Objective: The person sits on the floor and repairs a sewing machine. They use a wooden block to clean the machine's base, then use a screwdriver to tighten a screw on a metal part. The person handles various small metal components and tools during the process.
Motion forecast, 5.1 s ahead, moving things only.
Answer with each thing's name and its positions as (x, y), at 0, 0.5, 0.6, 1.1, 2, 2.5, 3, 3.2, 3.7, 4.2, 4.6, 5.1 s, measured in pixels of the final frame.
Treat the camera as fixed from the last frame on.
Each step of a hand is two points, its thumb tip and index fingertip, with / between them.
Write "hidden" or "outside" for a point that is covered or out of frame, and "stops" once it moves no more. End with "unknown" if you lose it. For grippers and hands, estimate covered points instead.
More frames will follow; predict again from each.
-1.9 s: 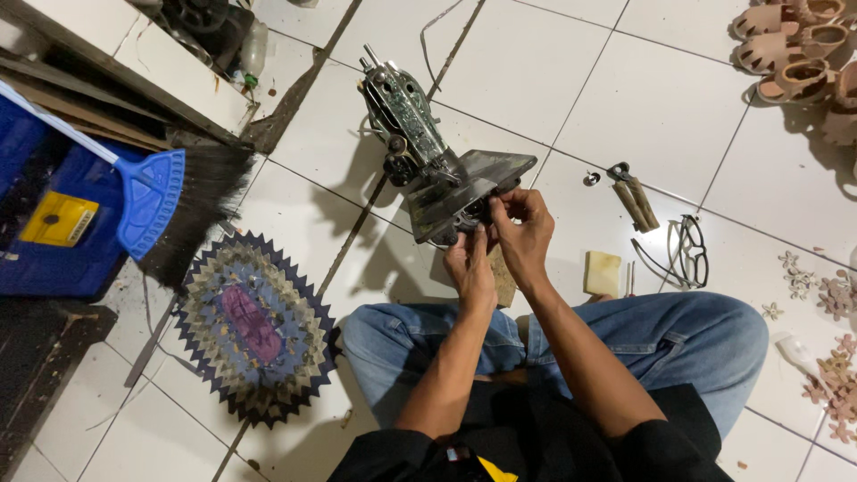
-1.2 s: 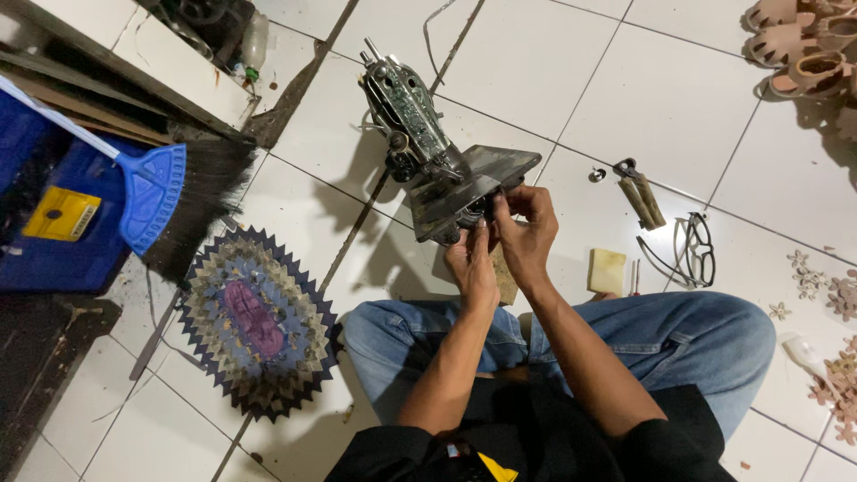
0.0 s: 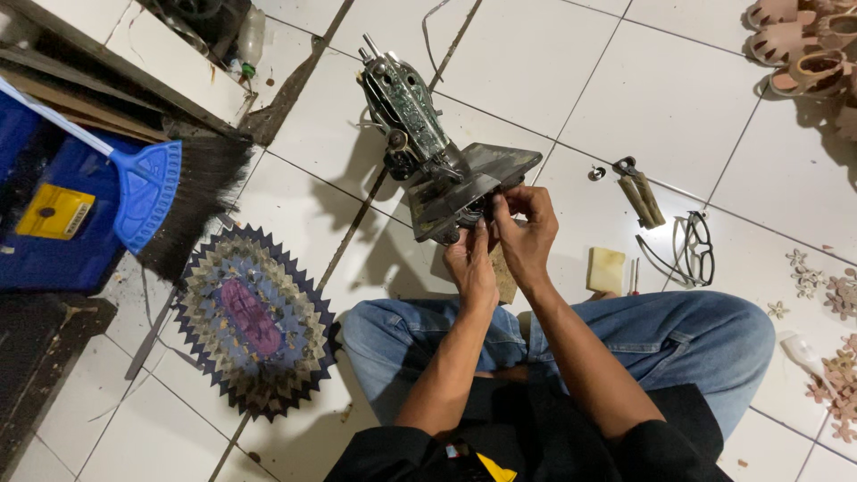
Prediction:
left hand: (481, 223)/(488, 215) (478, 225)/(485, 218) (477, 228)/(484, 219) (476, 228)/(485, 222) (471, 236)/(480, 228) (472, 233)/(481, 227) (471, 232)/(481, 226) (470, 233)/(481, 229) (470, 234)/(479, 228) (471, 237)/(473, 230) (477, 247)/(478, 230) (478, 246)/(477, 229)
right hand: (496, 197)/(508, 196) (494, 198)/(507, 200) (495, 198)/(508, 199) (493, 200)/(505, 201) (610, 198)/(629, 191) (647, 209)/(651, 208) (648, 212)/(655, 214) (646, 214)/(649, 218) (552, 228)/(551, 218) (468, 235)/(467, 218) (467, 229)/(465, 212) (466, 227)/(464, 210)

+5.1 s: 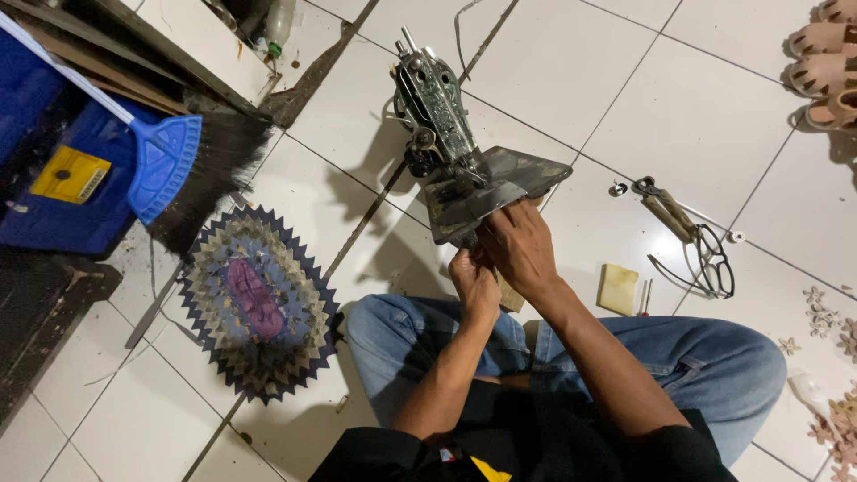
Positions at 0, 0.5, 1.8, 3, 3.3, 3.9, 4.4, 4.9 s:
screwdriver shaft with red collar: (647, 308) (647, 308) (647, 308) (647, 308) (647, 308) hidden hidden (553, 264)
left hand: (491, 251)/(492, 234) (490, 249)/(495, 245) (487, 252)/(491, 245) (485, 255)/(487, 251) (483, 256)/(486, 251) (494, 242)/(501, 235) (510, 269)/(515, 260) (561, 271)/(564, 261)
right hand: (483, 232)/(484, 214) (480, 241)/(483, 223) (481, 239)/(486, 225) (479, 240)/(482, 217) (484, 242)/(483, 218) (621, 272)/(630, 267) (643, 259)/(653, 247) (560, 275)/(556, 257)

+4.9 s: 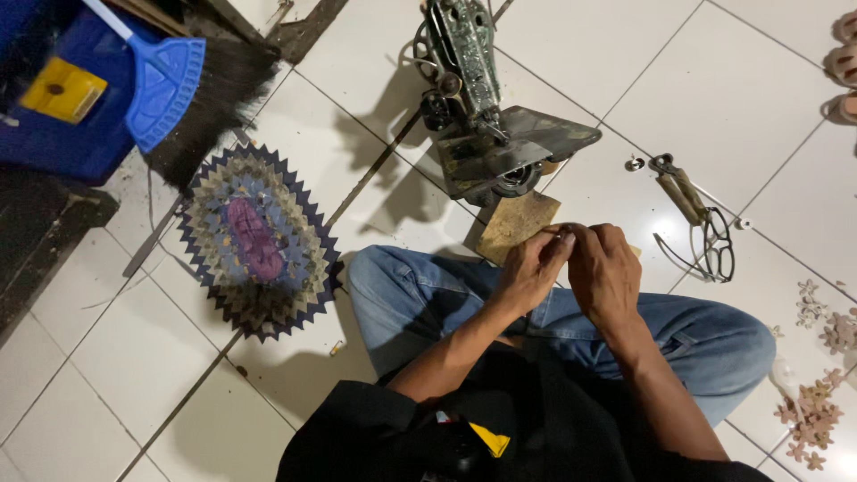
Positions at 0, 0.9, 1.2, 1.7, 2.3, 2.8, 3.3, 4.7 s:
screwdriver shaft with red collar: (562, 232) (550, 250) (566, 252) (579, 254) (599, 254) (618, 253) (659, 272) (569, 273)
translucent purple screwdriver handle: hidden (530, 269) (539, 270) (549, 268) (520, 317) (488, 263) (528, 274) (542, 276)
left hand: (569, 239)/(573, 230) (543, 271)/(549, 261) (559, 275)/(554, 264) (568, 275)/(555, 281) (536, 326)/(530, 318) (497, 278)/(500, 268) (543, 290)/(546, 266) (553, 283)/(553, 264)
right hand: (569, 243)/(568, 225) (549, 259)/(553, 247) (570, 254)/(567, 253) (599, 249)/(621, 218) (560, 328)/(552, 309) (624, 277)/(625, 264) (666, 275)/(664, 254) (576, 270)/(577, 262)

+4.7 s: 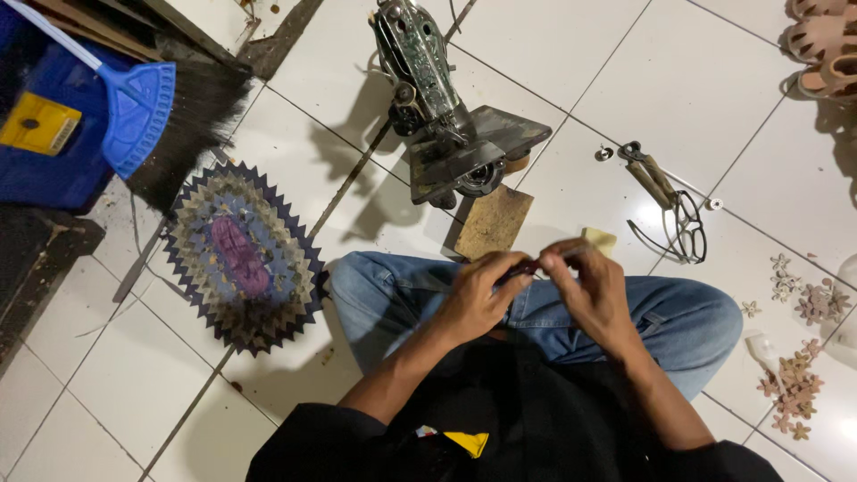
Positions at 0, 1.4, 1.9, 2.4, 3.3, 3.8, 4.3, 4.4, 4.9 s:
screwdriver shaft with red collar: (538, 265) (551, 190) (545, 184) (545, 181) stops
translucent purple screwdriver handle: (516, 270) (578, 208) (572, 200) (574, 203) (593, 196) (590, 196) stops
left hand: (526, 276)/(526, 257) (540, 185)/(564, 182) (535, 184)/(557, 182) (537, 179)/(557, 181) (554, 184)/(571, 180) (561, 189)/(585, 176) (560, 187)/(580, 179) (559, 187)/(579, 179) (555, 189)/(572, 182)
right hand: (547, 261)/(548, 254) (590, 247)/(572, 209) (601, 229)/(563, 191) (579, 221)/(592, 198) (585, 212)/(604, 184) (596, 222)/(599, 187) (587, 216)/(591, 186) stops

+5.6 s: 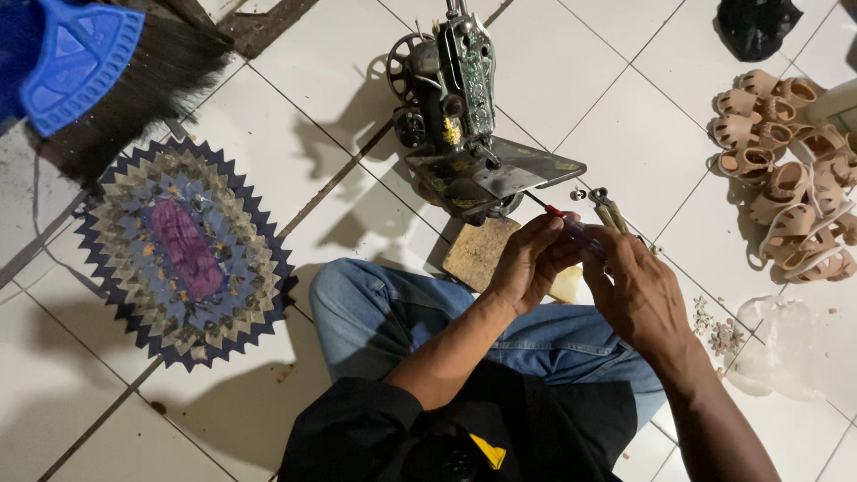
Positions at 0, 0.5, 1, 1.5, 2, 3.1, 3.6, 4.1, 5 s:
screwdriver shaft with red collar: (552, 212) (549, 208) (551, 206) (548, 205) (546, 205) (542, 210) (512, 242) (504, 233) (500, 221)
translucent purple screwdriver handle: (584, 237) (588, 235) (588, 230) (586, 228) (585, 231) (574, 235) (534, 261) (522, 250) (513, 240)
left hand: (552, 222)/(572, 219) (553, 217)/(568, 215) (551, 216)/(567, 212) (551, 214)/(563, 212) (548, 215)/(559, 214) (545, 218)/(556, 216) (498, 236)/(518, 231) (495, 230)/(513, 221) (487, 225)/(509, 221)
right hand: (588, 260)/(598, 235) (587, 252)/(605, 221) (585, 245)/(603, 225) (582, 241)/(605, 222) (579, 247)/(601, 216) (572, 250)/(588, 232) (546, 290)/(549, 259) (543, 283)/(541, 253) (530, 276)/(532, 238)

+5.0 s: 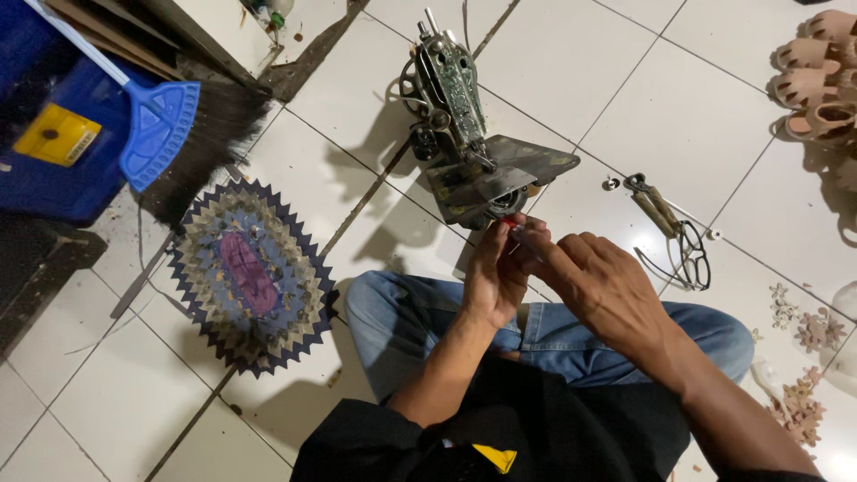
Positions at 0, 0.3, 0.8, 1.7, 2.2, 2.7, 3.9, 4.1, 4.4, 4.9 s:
left hand: (499, 227)/(521, 221) (502, 237)/(525, 228) (508, 237)/(533, 225) (477, 244)/(493, 222) (491, 216)/(507, 183) (494, 220)/(504, 187) (492, 216)/(493, 191) (490, 218)/(494, 183) (488, 215)/(496, 190) (496, 216)/(503, 180)
right hand: (547, 274)/(542, 235) (556, 282)/(553, 250) (571, 289)/(547, 251) (556, 256)/(530, 219) (520, 224)/(512, 199) (531, 220)/(510, 198) (514, 211)/(488, 183) (506, 210)/(489, 185) (499, 222)/(491, 195) (508, 222)/(500, 196)

